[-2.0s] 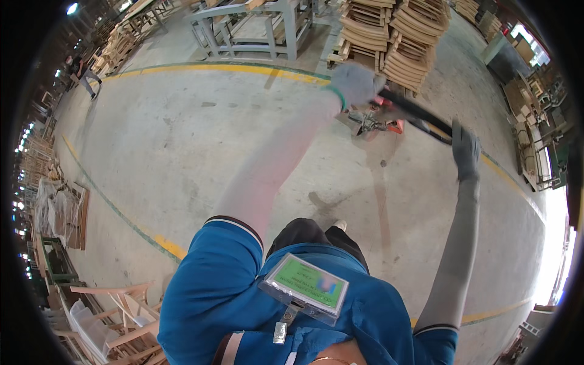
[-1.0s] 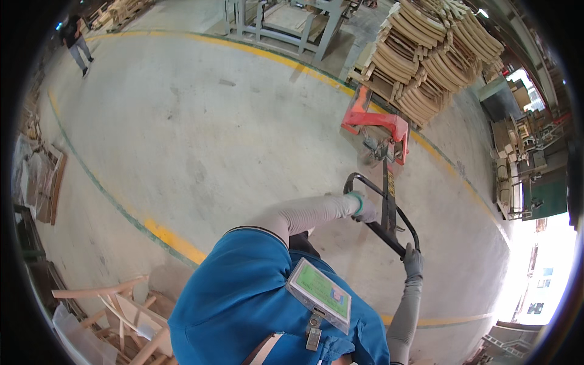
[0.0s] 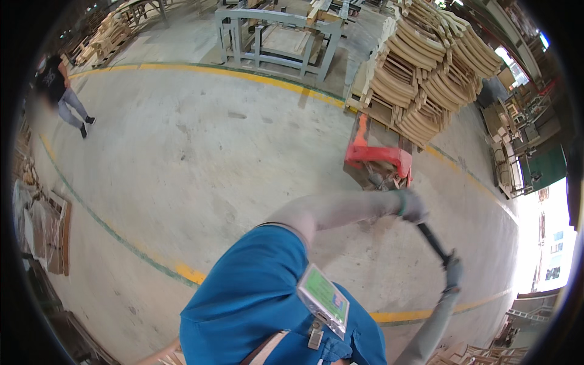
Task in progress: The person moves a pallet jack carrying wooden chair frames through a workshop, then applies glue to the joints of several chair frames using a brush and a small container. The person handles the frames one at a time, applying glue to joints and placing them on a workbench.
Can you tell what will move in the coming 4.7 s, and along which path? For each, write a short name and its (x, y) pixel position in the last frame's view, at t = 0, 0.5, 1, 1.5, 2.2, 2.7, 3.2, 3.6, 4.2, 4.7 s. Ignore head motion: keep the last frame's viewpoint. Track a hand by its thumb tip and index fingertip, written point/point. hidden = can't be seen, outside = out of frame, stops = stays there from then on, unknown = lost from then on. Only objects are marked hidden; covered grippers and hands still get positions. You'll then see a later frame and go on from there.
red pallet jack with black handle: (383, 160) (367, 144) (356, 157) (328, 131) (291, 104) (272, 79) (259, 79) (226, 71) (184, 68) (148, 76)
pallet stacked with wooden chair frames: (429, 73) (396, 43) (379, 33) (335, 17) outside outside outside outside outside outside
left hand: (424, 222)/(414, 220) (371, 228)/(366, 226) (343, 230)/(335, 230) (308, 187)/(311, 188) (226, 137)/(223, 139) (207, 107)/(207, 108) (197, 108)/(197, 110) (177, 102)/(180, 104) (147, 100)/(154, 102) (122, 100)/(130, 103)
right hand: (446, 255)/(451, 251) (405, 266)/(408, 267) (377, 270)/(368, 286) (341, 246)/(345, 258) (223, 209)/(238, 201) (197, 156)/(192, 185) (185, 159)/(189, 176) (156, 144)/(166, 150) (130, 139)/(138, 149) (110, 138)/(115, 152)

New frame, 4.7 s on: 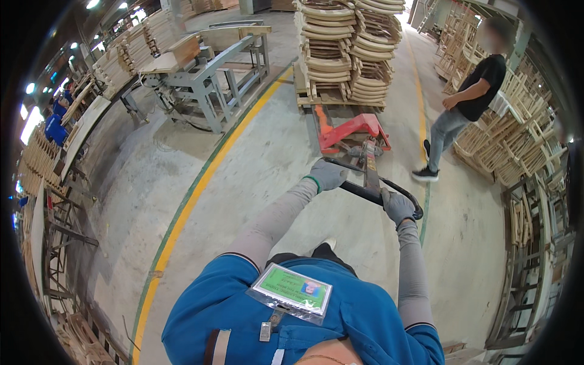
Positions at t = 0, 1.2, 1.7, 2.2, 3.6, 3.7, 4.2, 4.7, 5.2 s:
red pallet jack with black handle: (360, 129) (316, 202) (315, 247) (283, 318) outside outside hidden hidden hidden
pallet stacked with wooden chair frames: (347, 53) (340, 85) (316, 161) (281, 290) hidden hidden hidden hidden hidden
left hand: (345, 175)/(339, 176) (389, 178)/(384, 175) (351, 300)/(353, 298) (328, 347)/(330, 339) outside outside outside unknown
right hand: (384, 192)/(387, 197) (438, 179)/(445, 200) (402, 303)/(406, 309) outside outside outside unknown

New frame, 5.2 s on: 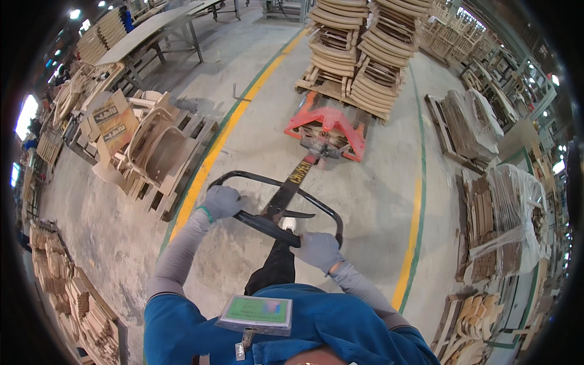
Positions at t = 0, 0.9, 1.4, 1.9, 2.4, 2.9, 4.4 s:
red pallet jack with black handle: (328, 125) (249, 287) (228, 361) outside outside outside outside
pallet stacked with wooden chair frames: (360, 50) (283, 200) outside outside hidden hidden hidden
left hand: (245, 200)/(233, 203) (190, 347)/(178, 342) outside outside outside outside unknown
right hand: (293, 249)/(303, 242) outside outside outside outside outside unknown

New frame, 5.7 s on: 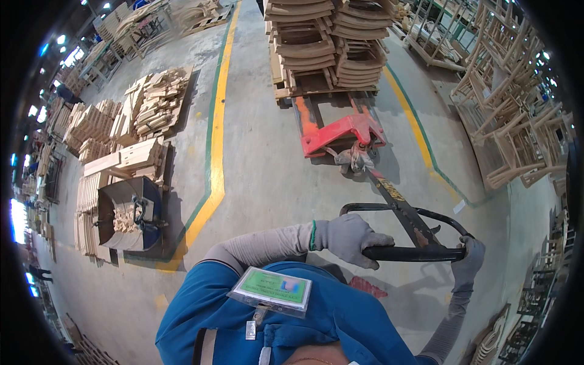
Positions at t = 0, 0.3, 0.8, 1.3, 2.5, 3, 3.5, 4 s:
red pallet jack with black handle: (349, 132) (335, 204) (310, 248) (249, 300) outside outside outside outside
pallet stacked with wooden chair frames: (328, 41) (321, 108) (297, 141) (216, 230) hidden outside outside hidden
left hand: (372, 267)/(389, 242) (345, 334)/(361, 317) outside outside outside outside outside outside
right hand: (462, 246)/(465, 240) (446, 304)/(449, 301) (453, 339)/(458, 335) outside outside outside outside outside

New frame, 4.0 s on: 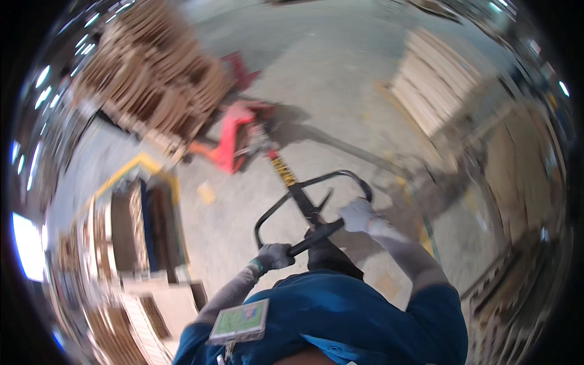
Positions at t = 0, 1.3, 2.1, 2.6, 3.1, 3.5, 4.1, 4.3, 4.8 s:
red pallet jack with black handle: (239, 128) outside outside outside outside outside hidden hidden hidden
pallet stacked with wooden chair frames: (151, 78) outside outside hidden hidden hidden hidden hidden hidden
left hand: (294, 260)/(289, 256) outside outside outside outside outside outside unknown
right hand: (347, 222)/(346, 218) outside outside outside outside outside outside unknown

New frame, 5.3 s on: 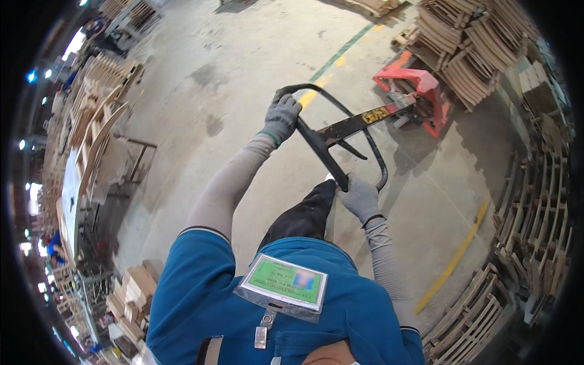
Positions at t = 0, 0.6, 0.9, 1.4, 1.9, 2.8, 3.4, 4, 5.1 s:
red pallet jack with black handle: (417, 89) (294, 161) (213, 219) (178, 283) (172, 299) (185, 356) outside outside outside
pallet stacked with wooden chair frames: (470, 44) (339, 74) (199, 192) (156, 295) (156, 328) outside hidden hidden outside
left hand: (293, 116)/(296, 110) (211, 170)/(213, 161) (180, 201)/(181, 194) (161, 261)/(159, 258) (150, 296)/(147, 293) (158, 355)/(156, 356) outside outside outside
right hand: (335, 191)/(344, 181) (252, 253)/(256, 241) (214, 270)/(219, 263) (197, 310)/(201, 307) (189, 334)/(196, 332) outside outside outside outside

